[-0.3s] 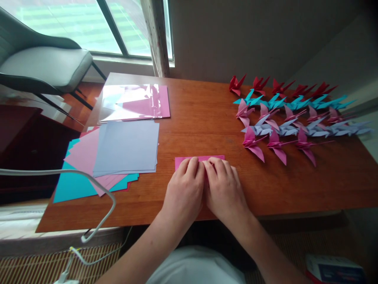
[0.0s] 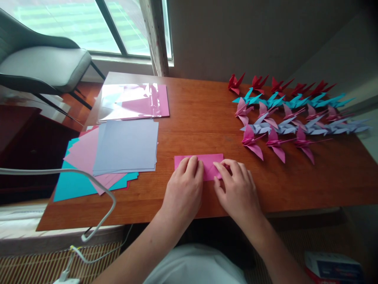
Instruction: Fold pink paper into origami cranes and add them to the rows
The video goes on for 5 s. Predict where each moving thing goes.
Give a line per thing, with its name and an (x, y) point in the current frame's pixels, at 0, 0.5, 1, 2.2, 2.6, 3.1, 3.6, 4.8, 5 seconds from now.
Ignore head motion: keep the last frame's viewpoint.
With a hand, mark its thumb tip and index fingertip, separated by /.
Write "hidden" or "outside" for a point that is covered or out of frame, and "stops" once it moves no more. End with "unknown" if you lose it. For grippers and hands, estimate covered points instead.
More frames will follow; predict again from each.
bright pink origami sheet: (201, 166) (200, 167) (200, 167) (199, 165) (199, 165) (199, 166) (200, 165) (203, 172) (199, 185)
left hand: (197, 177)/(202, 164) (199, 178)/(203, 166) (191, 180)/(200, 164) (217, 220)/(204, 178) (197, 214)/(190, 179) (191, 213)/(184, 180) (190, 212)/(185, 180) (188, 210)/(185, 180) (186, 207)/(184, 182)
right hand: (219, 176)/(213, 164) (228, 180)/(215, 167) (215, 185)/(203, 170) (218, 194)/(210, 178) (218, 195)/(210, 178) (223, 199)/(228, 174) (214, 162)/(213, 148) (228, 174)/(223, 175) (219, 206)/(211, 206)

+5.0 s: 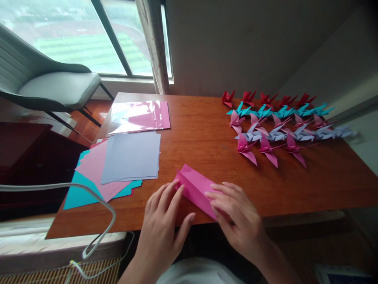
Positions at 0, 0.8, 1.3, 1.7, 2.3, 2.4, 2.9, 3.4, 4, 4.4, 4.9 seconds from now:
bright pink origami sheet: (199, 190) (198, 203) (201, 203) (203, 201) (201, 194) (200, 192) (198, 180) (196, 191) (198, 198) (197, 201) (198, 202)
left hand: (187, 212)/(185, 187) (185, 206)/(187, 208) (185, 199)/(188, 189) (174, 194)/(164, 168) (173, 200)/(187, 196) (175, 200)/(186, 194) (178, 191)/(174, 190) (182, 188)/(176, 178) (180, 191)/(172, 187) (178, 190)/(171, 193) (176, 191)/(172, 194)
right hand: (217, 209)/(209, 208) (217, 195)/(218, 175) (222, 191)/(216, 186) (225, 187)/(224, 171) (230, 192)/(219, 192) (230, 196)/(220, 194) (222, 190)/(221, 195) (222, 195)/(225, 175) (221, 184)/(219, 183) (223, 184)/(220, 188) (224, 184)/(221, 191)

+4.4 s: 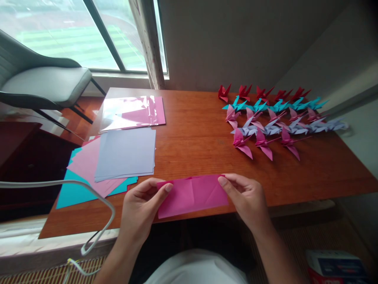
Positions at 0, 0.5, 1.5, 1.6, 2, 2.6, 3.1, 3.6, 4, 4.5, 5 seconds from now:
bright pink origami sheet: (193, 196) (193, 197) (201, 198) (201, 198) (203, 197) (204, 199) (203, 199) (203, 198) (203, 198) (201, 189) (196, 172)
left hand: (174, 185)/(167, 188) (172, 186)/(167, 190) (177, 192)/(174, 195) (178, 192)/(175, 195) (178, 192)/(176, 194) (178, 190)/(176, 193) (179, 189)/(176, 192) (179, 189)/(175, 191) (179, 188)/(176, 191) (177, 183)/(175, 184) (177, 164)/(177, 166)
right hand: (219, 178)/(216, 182) (220, 178)/(217, 185) (226, 179)/(224, 182) (226, 179)/(224, 182) (227, 181)/(225, 184) (228, 183)/(228, 186) (228, 183)/(226, 185) (227, 182)/(226, 184) (227, 182)/(226, 183) (222, 175)/(222, 175) (215, 161)/(215, 164)

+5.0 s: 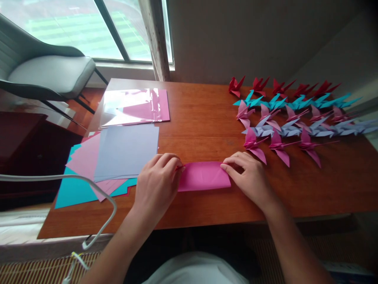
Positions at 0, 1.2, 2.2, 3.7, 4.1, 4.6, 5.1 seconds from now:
left hand: (182, 167)/(181, 168) (196, 170)/(202, 172) (202, 187)/(205, 172) (202, 187)/(204, 171) (202, 186)/(203, 172) (202, 187)/(204, 170) (195, 188)/(203, 171)
right hand: (223, 164)/(224, 167) (209, 166)/(205, 171) (231, 183)/(224, 169) (232, 199)/(227, 178) (223, 205)/(216, 188) (227, 202)/(227, 183) (217, 202)/(210, 186)

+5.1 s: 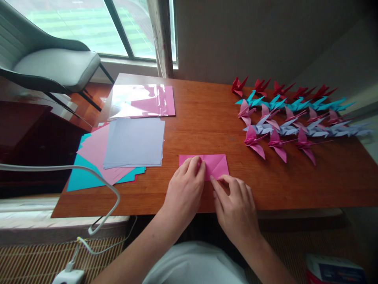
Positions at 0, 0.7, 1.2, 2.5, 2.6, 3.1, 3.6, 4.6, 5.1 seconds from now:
left hand: (198, 178)/(205, 163) (210, 205)/(208, 180) (215, 215)/(207, 181) (208, 211)/(206, 181) (206, 211)/(206, 182) (209, 214)/(207, 181) (195, 205)/(204, 184) (193, 164)/(196, 155) (190, 159)/(191, 151)
right hand: (218, 191)/(212, 177) (216, 192)/(211, 178) (216, 192)/(211, 178) (233, 189)/(231, 171) (228, 185)/(225, 166) (208, 169)/(206, 152) (218, 169)/(220, 172) (221, 160)/(225, 145) (225, 161)/(222, 158)

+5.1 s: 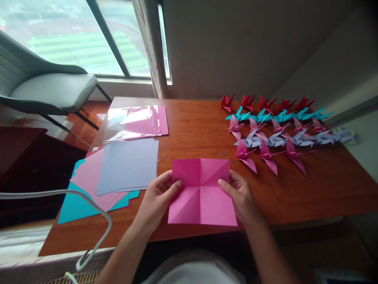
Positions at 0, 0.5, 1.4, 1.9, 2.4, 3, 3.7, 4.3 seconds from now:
bright pink origami sheet: (201, 189) (205, 187) (201, 199) (201, 177) (200, 186) (203, 185) (199, 180) (201, 184)
left hand: (184, 181)/(186, 171) (183, 184)/(189, 176) (199, 199)/(202, 203) (183, 185)/(188, 188) (188, 186)/(186, 174) (184, 185)/(187, 178) (184, 174)/(185, 157) (197, 183)/(196, 166)
right hand: (219, 181)/(216, 176) (225, 179)/(215, 173) (202, 203)/(202, 203) (216, 182)/(216, 181) (216, 179)/(215, 172) (224, 175)/(221, 170) (215, 184)/(218, 163) (219, 183)/(220, 170)

